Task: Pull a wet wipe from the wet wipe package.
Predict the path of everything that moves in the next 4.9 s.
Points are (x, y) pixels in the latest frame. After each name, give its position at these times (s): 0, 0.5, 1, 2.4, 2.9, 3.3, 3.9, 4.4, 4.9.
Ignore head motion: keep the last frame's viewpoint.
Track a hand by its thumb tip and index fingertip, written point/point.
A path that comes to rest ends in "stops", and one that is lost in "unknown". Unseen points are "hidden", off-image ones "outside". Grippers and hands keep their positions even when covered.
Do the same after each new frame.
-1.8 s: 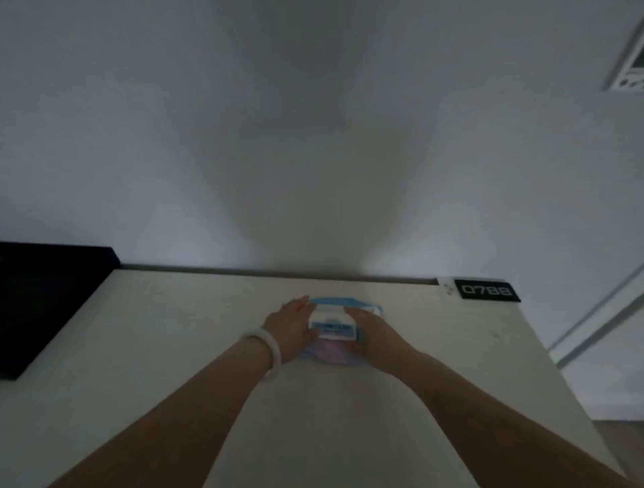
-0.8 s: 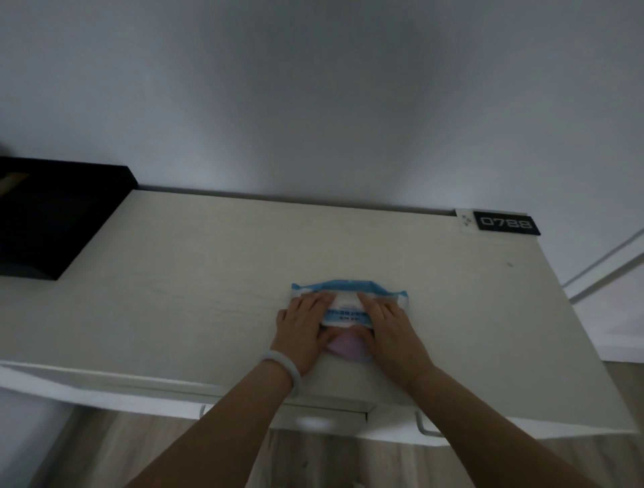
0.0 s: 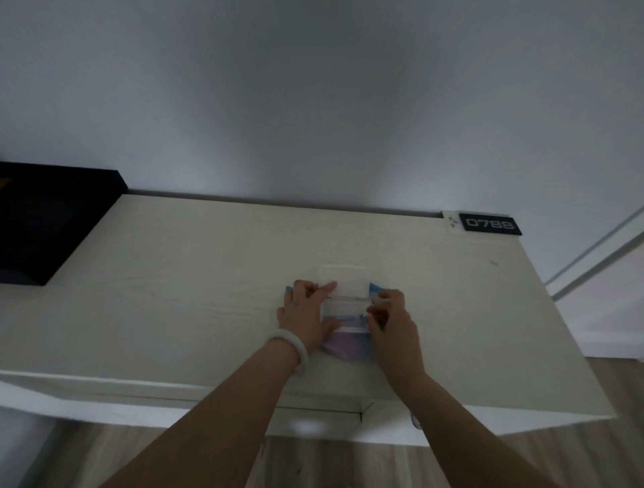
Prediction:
white wet wipe: hidden hidden hidden (342, 304) (344, 309) (363, 295) (424, 297) (438, 304) (439, 281)
left hand: (340, 320)/(333, 281) (345, 326)/(333, 292) (319, 307)/(319, 305) (326, 308)/(326, 281) (323, 308)/(325, 280) (324, 309)/(324, 282) (332, 306)/(320, 301) (340, 316)/(309, 293) (338, 309)/(343, 302)
right hand: (370, 314)/(375, 299) (361, 322)/(362, 294) (350, 333)/(352, 329) (351, 295)/(352, 299) (350, 311)/(355, 304) (387, 276)/(394, 286) (440, 263)/(434, 272) (455, 270)/(460, 272) (461, 248)/(467, 249)

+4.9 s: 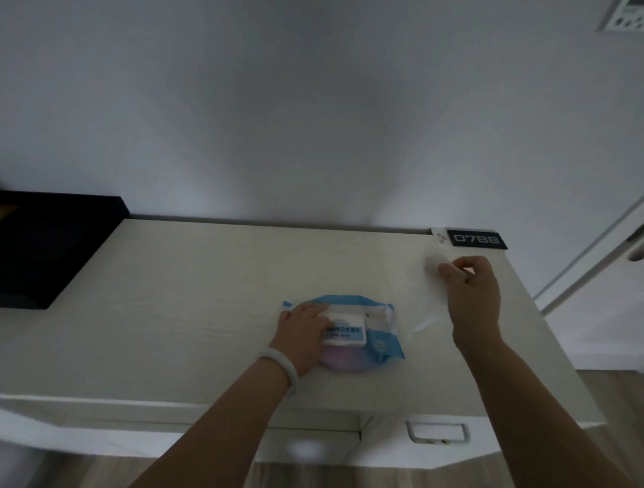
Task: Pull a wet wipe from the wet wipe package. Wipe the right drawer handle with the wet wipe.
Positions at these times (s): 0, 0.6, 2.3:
blue and pink wet wipe package: (345, 332) (327, 298) (314, 277)
white wet wipe: (427, 294) (419, 335) (439, 447)
left hand: (332, 323)/(338, 317) (333, 309)/(335, 281) (380, 370)/(385, 338)
right hand: (445, 261)/(451, 263) (417, 344)/(412, 341) (470, 433)/(459, 422)

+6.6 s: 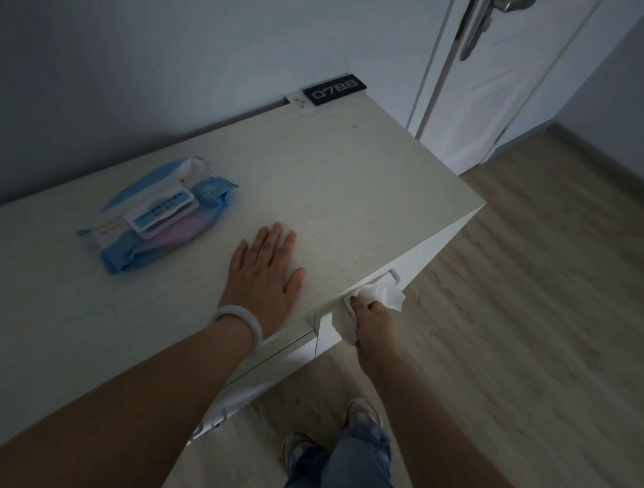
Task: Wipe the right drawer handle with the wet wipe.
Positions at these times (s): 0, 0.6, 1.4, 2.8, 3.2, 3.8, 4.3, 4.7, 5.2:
white wet wipe: (366, 305) (403, 280) (382, 298) (376, 292) (360, 302) (354, 306) (372, 294) (376, 292) (384, 294)
right hand: (355, 294)/(350, 305) (394, 276)/(380, 288) (395, 272)/(398, 272) (384, 282)/(386, 294) (365, 287)/(379, 292) (356, 299)/(362, 301) (380, 281)/(381, 288) (381, 281)/(385, 284) (384, 283)/(387, 289)

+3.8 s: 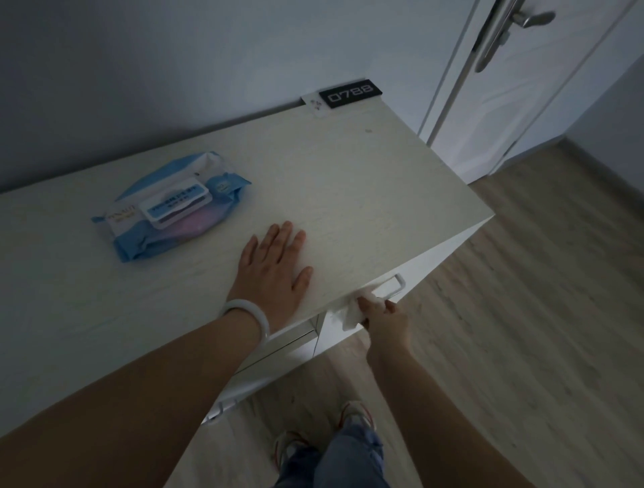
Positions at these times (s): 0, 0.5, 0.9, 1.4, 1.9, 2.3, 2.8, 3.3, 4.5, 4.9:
white wet wipe: (358, 309) (376, 297) (381, 296) (389, 298) (390, 298) (342, 317) (377, 297) (385, 296) (385, 297) (379, 300)
left hand: (306, 267)/(298, 233) (306, 268)/(298, 234) (306, 267)/(299, 233) (304, 266)/(297, 233) (308, 266)/(298, 231) (304, 274)/(286, 244) (296, 280)/(283, 250) stops
right hand: (360, 301)/(366, 304) (385, 286)/(386, 293) (387, 285)/(390, 289) (389, 288)/(391, 294) (403, 283)/(394, 295) (354, 306)/(355, 305) (375, 291)/(380, 287) (384, 284)/(390, 282) (392, 279)/(388, 280) (382, 287)/(380, 286)

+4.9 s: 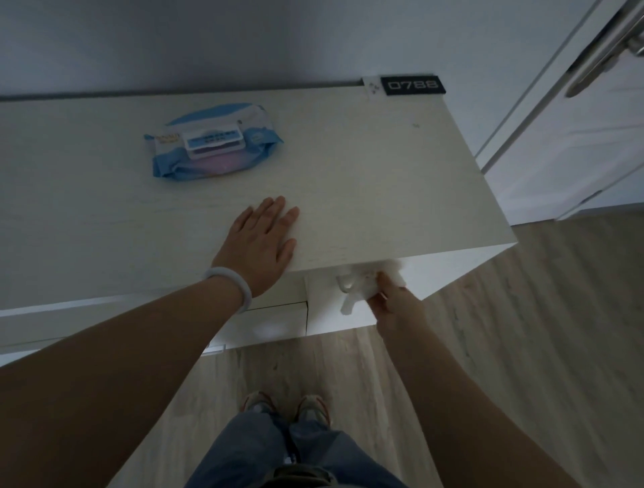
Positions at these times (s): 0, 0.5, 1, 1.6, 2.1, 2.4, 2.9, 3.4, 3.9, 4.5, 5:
white wet wipe: (366, 287) (366, 286) (339, 288) (371, 282) (383, 294) (380, 289) (337, 290) (357, 288) (370, 291) (325, 293) (322, 301)
right hand: (373, 275)/(373, 275) (369, 277)/(367, 278) (349, 288)/(354, 287) (374, 287)/(372, 286) (386, 301)/(387, 287) (394, 280)/(395, 274) (350, 276)/(350, 284) (368, 272)/(368, 264) (377, 277)/(370, 270) (343, 283)/(344, 284) (331, 301)/(332, 295)

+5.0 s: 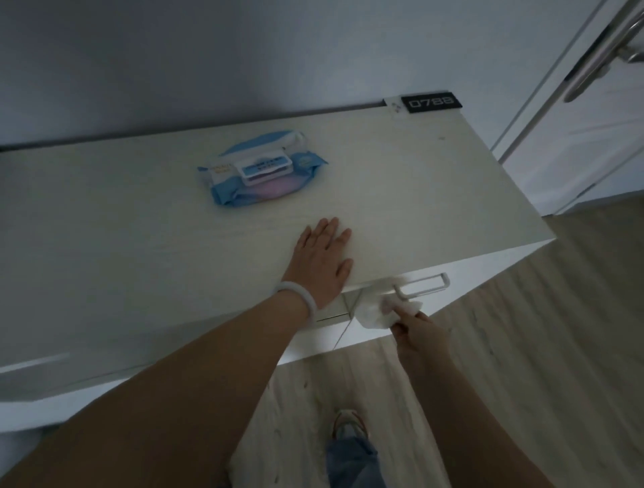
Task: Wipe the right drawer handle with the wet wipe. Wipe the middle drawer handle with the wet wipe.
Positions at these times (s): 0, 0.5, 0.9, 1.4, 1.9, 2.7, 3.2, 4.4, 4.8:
white wet wipe: (382, 309) (278, 364) (234, 414) (231, 359) (208, 378) (218, 371) (224, 370) (194, 381) (191, 380)
left hand: (348, 259)/(345, 232) (178, 376)/(213, 350) (134, 412)/(148, 393) (162, 348)/(172, 332) (168, 358)/(172, 334) (160, 368)/(164, 346) stops
right hand: (392, 308)/(391, 303) (291, 364)/(288, 346) (256, 396)/(246, 393) (231, 362)/(227, 351) (206, 387)/(208, 367) (183, 377)/(191, 369) (183, 374)/(195, 370) (194, 374)/(191, 369) (192, 374)/(189, 373)

